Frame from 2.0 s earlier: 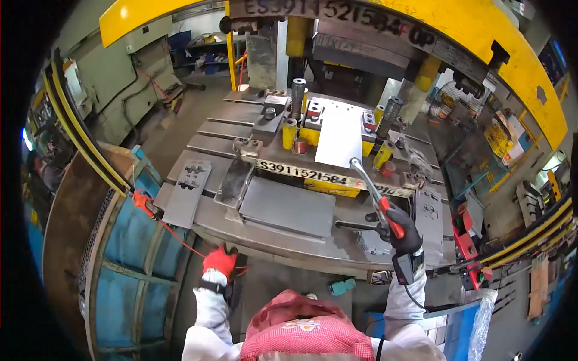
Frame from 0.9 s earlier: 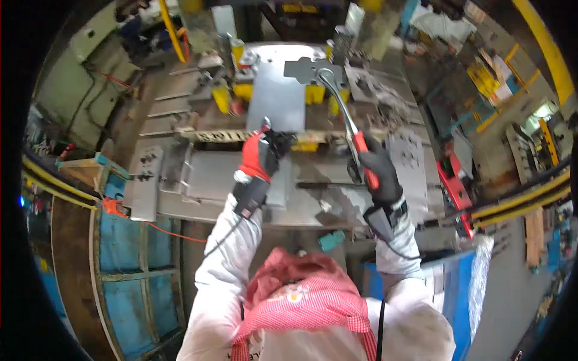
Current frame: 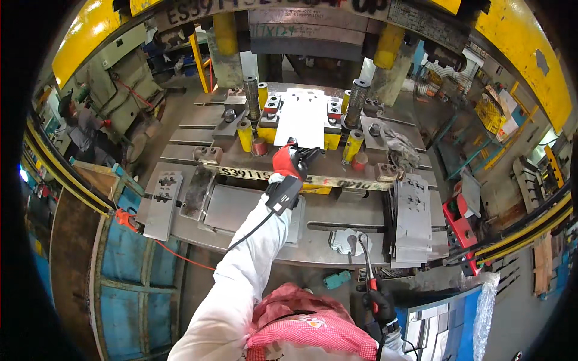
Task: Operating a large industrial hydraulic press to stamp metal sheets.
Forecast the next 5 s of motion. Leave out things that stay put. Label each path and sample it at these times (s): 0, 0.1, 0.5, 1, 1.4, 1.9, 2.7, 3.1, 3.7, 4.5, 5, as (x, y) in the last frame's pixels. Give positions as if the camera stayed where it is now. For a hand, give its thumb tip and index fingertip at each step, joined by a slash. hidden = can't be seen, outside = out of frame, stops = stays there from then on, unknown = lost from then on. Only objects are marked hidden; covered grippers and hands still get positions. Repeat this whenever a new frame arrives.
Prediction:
red-handled magnetic pickup tool: (369, 271) (366, 271) (367, 271) (366, 274) (363, 274) (343, 272) (340, 286) (345, 288) (340, 290) (339, 229) (332, 127)
rectangular metal sheet: (302, 118) (288, 119) (290, 118) stops
left hand: (298, 148)/(295, 143) (293, 144)/(292, 141) (287, 141)/(286, 140) (287, 132)/(290, 131) (273, 150)/(278, 145) (200, 254)/(181, 241) (205, 256)/(191, 239) (205, 255)/(191, 239) (203, 254)/(191, 238) (198, 258)/(180, 245) (268, 204)/(258, 183)
right hand: (371, 292)/(369, 276) (371, 292)/(369, 275) (372, 293)/(369, 277) (372, 294)/(366, 284) (369, 296)/(363, 286) (350, 294)/(344, 281) (343, 307)/(338, 295) (348, 309)/(343, 297) (344, 311)/(342, 295) (341, 261)/(343, 234) (341, 145)/(334, 140)

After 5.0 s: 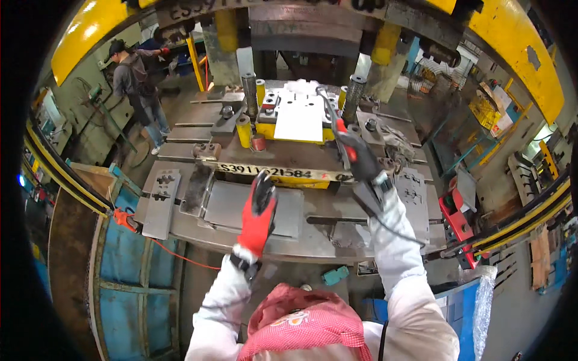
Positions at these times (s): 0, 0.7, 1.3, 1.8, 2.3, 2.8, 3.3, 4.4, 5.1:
red-handled magnetic pickup tool: (337, 122) (381, 264) (326, 253) (343, 181) (326, 144) (329, 144) (329, 142) (356, 288) (359, 289)
rectangular metal sheet: (300, 113) (296, 110) (270, 231) (305, 154) (296, 124) stops
left hand: (273, 196)/(263, 176) (287, 144)/(283, 139) (246, 172)/(251, 168) (253, 98)/(249, 88) (184, 247)/(170, 238) (242, 234)/(216, 217) (293, 154)/(309, 151) stops
right hand: (345, 139)/(338, 134) (376, 288)/(377, 272) (348, 281)/(343, 245) (351, 206)/(343, 192) (332, 156)/(326, 149) (333, 152)/(328, 150) (334, 155)/(330, 144) (349, 311)/(356, 294) (355, 309)/(360, 293)

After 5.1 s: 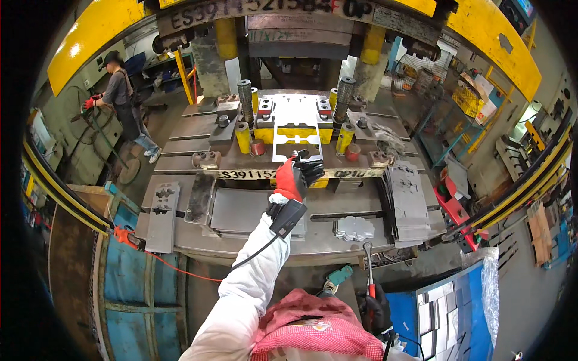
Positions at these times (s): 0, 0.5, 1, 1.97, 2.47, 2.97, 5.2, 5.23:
red-handled magnetic pickup tool: (370, 278) (373, 279) (370, 277) (382, 210) (385, 249) (328, 223) (345, 190) (346, 190)
rectangular metal sheet: (296, 127) (298, 131) (298, 126) (286, 135) (112, 273) hidden hidden hidden
rectangular metal sheet: (246, 211) (246, 211) (246, 211) (246, 211) (246, 211) (246, 211) (292, 127) (294, 127)
small stamped metal plate: hidden hidden hidden (346, 164) (352, 228) stops
left hand: (294, 154)/(306, 151) (293, 154)/(307, 152) (295, 151)/(307, 151) (279, 187)/(278, 179) (142, 318)/(140, 307) (107, 272)/(113, 268) (279, 165)/(295, 170) (278, 167)/(293, 171)
right hand: (369, 298)/(371, 283) (370, 300)/(371, 285) (367, 299)/(372, 280) (386, 233)/(380, 212) (386, 267)/(384, 257) (338, 242)/(333, 224) (360, 209)/(348, 199) (360, 209)/(348, 199)

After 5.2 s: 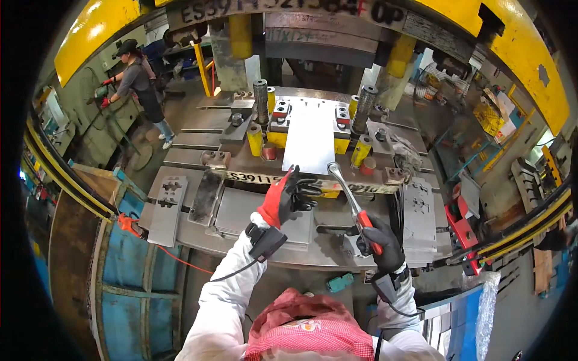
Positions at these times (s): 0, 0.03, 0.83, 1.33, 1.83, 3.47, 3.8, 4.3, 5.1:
red-handled magnetic pickup tool: (357, 208) (358, 208) (360, 208) (360, 207) (360, 207) (360, 202) (357, 137) (392, 267) (374, 270)
rectangular metal sheet: (310, 136) (312, 137) (313, 137) (313, 137) (313, 137) (312, 137) (326, 134) (316, 140) (315, 127)
small stamped metal plate: hidden hidden hidden hidden hidden hidden hidden (367, 229) (362, 244)
left hand: (293, 173)/(309, 179) (291, 175)/(307, 180) (221, 256)/(208, 237) (220, 255)/(208, 238) (219, 254)/(208, 238) (304, 167)/(326, 175) (308, 166)/(328, 173) (298, 162)/(312, 167) (315, 152)/(321, 156)
right hand: (370, 231)/(359, 217) (369, 230)/(359, 217) (371, 229)/(363, 214) (371, 228)/(361, 214) (370, 228)/(362, 214) (371, 220)/(360, 206) (354, 139)/(347, 139) (395, 288)/(393, 271) (378, 290)/(376, 275)

